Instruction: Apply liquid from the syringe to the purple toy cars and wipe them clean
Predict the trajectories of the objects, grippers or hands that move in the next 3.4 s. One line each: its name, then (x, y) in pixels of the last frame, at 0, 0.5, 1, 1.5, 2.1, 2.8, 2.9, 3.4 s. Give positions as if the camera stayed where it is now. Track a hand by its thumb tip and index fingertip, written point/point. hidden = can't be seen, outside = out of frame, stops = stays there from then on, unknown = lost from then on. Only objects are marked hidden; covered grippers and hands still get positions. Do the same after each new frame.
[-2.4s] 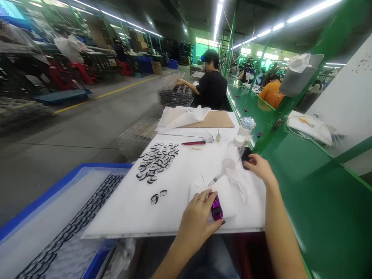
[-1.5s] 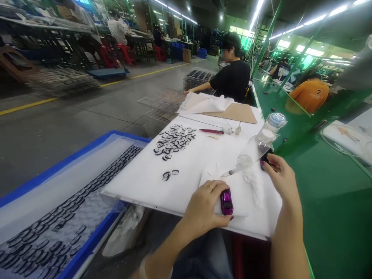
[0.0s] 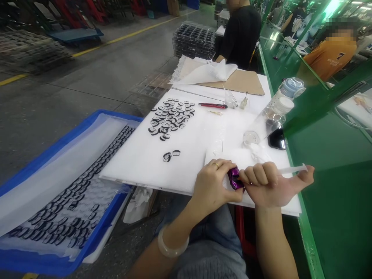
purple toy car: (235, 177) (235, 178) (236, 178) (236, 179) (236, 185) (235, 180) stops
clear plastic syringe: (279, 171) (283, 181) (281, 189) (294, 180) (259, 146) stops
thin metal pin: (214, 153) (214, 153) (214, 153) (214, 153) (212, 155) (239, 173) (228, 158) (213, 155)
left hand: (237, 187)/(238, 167) (238, 187)/(239, 167) (239, 188)/(237, 167) (239, 188)/(237, 167) (238, 190)/(230, 181) (238, 188)/(236, 167) (239, 189)/(235, 169) (232, 189)/(238, 167)
right hand: (323, 167)/(276, 185) (325, 183)/(274, 191) (324, 198)/(274, 198) (343, 178)/(276, 185) (217, 153)/(213, 157) (247, 177)/(245, 175) (237, 162)/(232, 160) (262, 151)/(257, 156)

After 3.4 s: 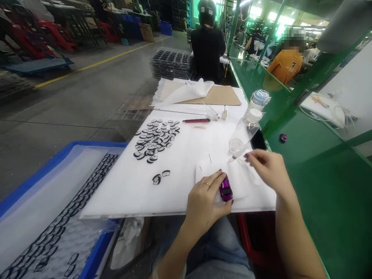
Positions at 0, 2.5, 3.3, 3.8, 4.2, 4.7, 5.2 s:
purple toy car: (225, 188) (222, 180) stops
white wiping cloth: (249, 169) (316, 164) (282, 129) (270, 145) (270, 146) (258, 130) (222, 191)
clear plastic bottle with white cap: (244, 133) (244, 133) (261, 124) (281, 128) (279, 128) (244, 132) (244, 133)
small black-edged toy car window: (166, 173) (163, 173) (189, 179) (206, 183) (206, 183) (214, 191) (214, 196)
left hand: (224, 196)/(226, 175) (166, 172)/(168, 167) (206, 186)/(210, 185) (204, 185)/(208, 185) (206, 183)/(208, 182) (214, 195)/(219, 188) (218, 197)/(220, 190)
right hand: (243, 156)/(240, 161) (337, 150)/(329, 163) (290, 115)/(291, 116) (282, 130)/(277, 128) (284, 130)/(278, 128) (273, 104)/(270, 112) (228, 201)/(216, 199)

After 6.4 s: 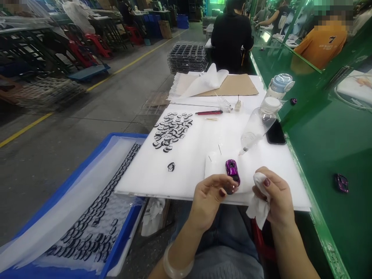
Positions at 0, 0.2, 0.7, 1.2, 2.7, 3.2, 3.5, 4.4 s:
purple toy car: (232, 171) (232, 171) (232, 172) (232, 172) (231, 172) (241, 169) (328, 189) (337, 217)
purple toy car: (341, 183) (341, 183) (341, 183) (341, 183) (341, 183) (341, 183) (341, 183) (238, 180)
white wiping cloth: (259, 201) (257, 182) (251, 182) (251, 183) (283, 171) stops
small black-edged toy car window: (230, 188) (233, 177) (234, 175) hidden hidden hidden hidden hidden
left hand: (227, 188)/(231, 181) (232, 181)/(233, 174) (230, 176)/(234, 168) (229, 175)/(233, 168) (226, 170)/(233, 168) (229, 171)/(231, 163) (234, 177)/(233, 170) (238, 194)/(238, 178)
right hand: (260, 176)/(255, 182) (251, 172)/(250, 171) (241, 175)/(240, 175) (240, 175)/(241, 179) (250, 176)/(246, 167) (239, 176)/(242, 160) (326, 192)/(334, 183) (243, 150)/(245, 150)

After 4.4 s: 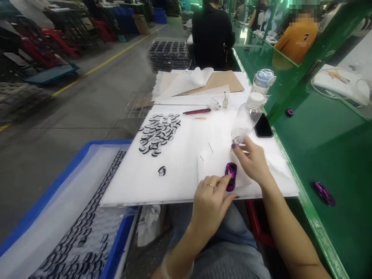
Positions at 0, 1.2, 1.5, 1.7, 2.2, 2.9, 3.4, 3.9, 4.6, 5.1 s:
clear plastic syringe: (238, 141) (270, 162) (270, 165) (278, 171) (279, 168) (279, 174) (293, 153) (231, 141) stops
white wiping cloth: (276, 164) (276, 164) (276, 164) (276, 164) (276, 164) (276, 164) (276, 164) (276, 164) (276, 162) (277, 172)
small black-edged toy car window: (162, 170) (162, 170) (162, 170) (162, 170) (162, 170) (162, 170) (162, 170) (162, 170) (161, 169) (173, 174)
left hand: (232, 189)/(230, 173) (239, 183)/(239, 167) (239, 183)/(239, 166) (242, 183)/(238, 166) (246, 186)/(239, 166) (245, 185)/(239, 166) (247, 188)/(238, 168) (243, 186)/(238, 166) (164, 172)/(165, 169) (181, 177)/(181, 177)
right hand: (233, 145)/(235, 146) (306, 151)/(270, 174) (304, 157)/(267, 177) (322, 170)/(274, 181) (300, 165)/(274, 179) (299, 167)/(271, 184) (299, 138)/(260, 162) (261, 148)/(259, 150) (279, 147)/(280, 155) (277, 156)/(287, 169)

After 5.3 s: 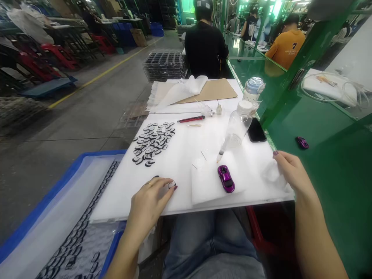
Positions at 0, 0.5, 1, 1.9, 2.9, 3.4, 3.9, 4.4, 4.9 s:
white wiping cloth: (274, 173) (271, 174) (254, 178) (226, 178) (227, 187) (242, 180) (238, 179) (228, 179) (262, 160)
small black-edged toy car window: (171, 185) (195, 192) (214, 188) (219, 186) (219, 186) (227, 183) (226, 180) hidden hidden
left hand: (173, 186)/(172, 184) (196, 193)/(198, 185) (212, 186)/(216, 182) (217, 186)/(218, 181) (219, 186)/(220, 180) (227, 184)/(228, 177) (222, 181)/(226, 173) (225, 189)/(228, 172) (222, 178)/(228, 172)
right hand: (273, 152)/(278, 165) (285, 154)/(281, 161) (235, 180)/(241, 184) (231, 188)/(224, 185) (236, 194)/(228, 192) (235, 176)/(232, 175) (233, 179)/(231, 177) (233, 187)/(228, 184) (247, 165)/(246, 161)

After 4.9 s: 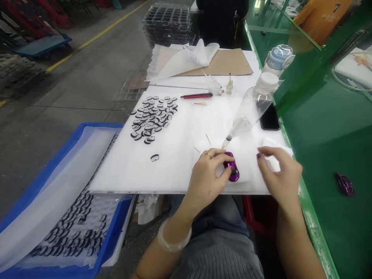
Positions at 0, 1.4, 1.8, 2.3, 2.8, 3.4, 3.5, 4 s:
purple toy car: (231, 167) (339, 205) stops
purple toy car: (344, 184) (260, 164) (227, 174) (234, 173) (235, 172) stops
clear plastic syringe: (232, 134) (232, 134) (231, 135) (300, 139) (279, 163) (265, 160) (261, 165) (284, 171)
left hand: (228, 166)/(235, 161) (231, 172)/(232, 151) (233, 188)/(229, 170) (241, 189)/(237, 165) (240, 180)/(238, 163) stops
right hand: (259, 156)/(258, 151) (270, 170)/(265, 157) (226, 140)/(225, 139) (277, 148)/(264, 145) (339, 157)/(279, 176) (280, 165)/(260, 174) (284, 169)/(262, 177) (346, 172)/(278, 184)

